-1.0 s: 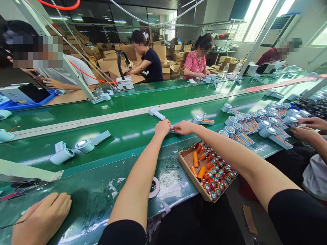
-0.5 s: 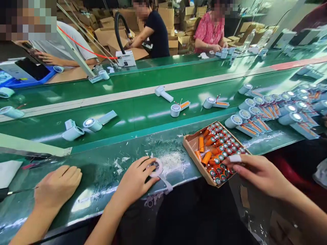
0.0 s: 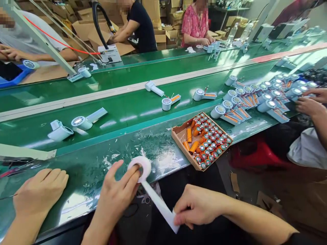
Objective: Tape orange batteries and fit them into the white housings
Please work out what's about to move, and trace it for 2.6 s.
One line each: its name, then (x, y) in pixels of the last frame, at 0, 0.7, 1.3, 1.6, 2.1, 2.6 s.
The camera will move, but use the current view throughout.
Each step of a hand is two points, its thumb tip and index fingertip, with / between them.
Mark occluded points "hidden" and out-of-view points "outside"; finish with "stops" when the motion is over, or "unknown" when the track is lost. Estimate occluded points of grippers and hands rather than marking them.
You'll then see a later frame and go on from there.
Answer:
white tape roll: (139, 168) (161, 155) (170, 160) (180, 163) (184, 161) (183, 156)
orange battery: hidden (187, 134) (213, 121) (214, 143) (198, 156) (194, 150)
left hand: (135, 179)/(142, 173) (156, 169)/(164, 163) (167, 170)/(175, 166) (178, 173)/(184, 168) (180, 168)/(185, 167) (179, 160)/(183, 158)
right hand: (176, 226)/(183, 234) (191, 133)/(187, 133) (206, 128)/(211, 117) (205, 142)/(206, 139) (197, 163)/(191, 154) (194, 153)/(189, 147)

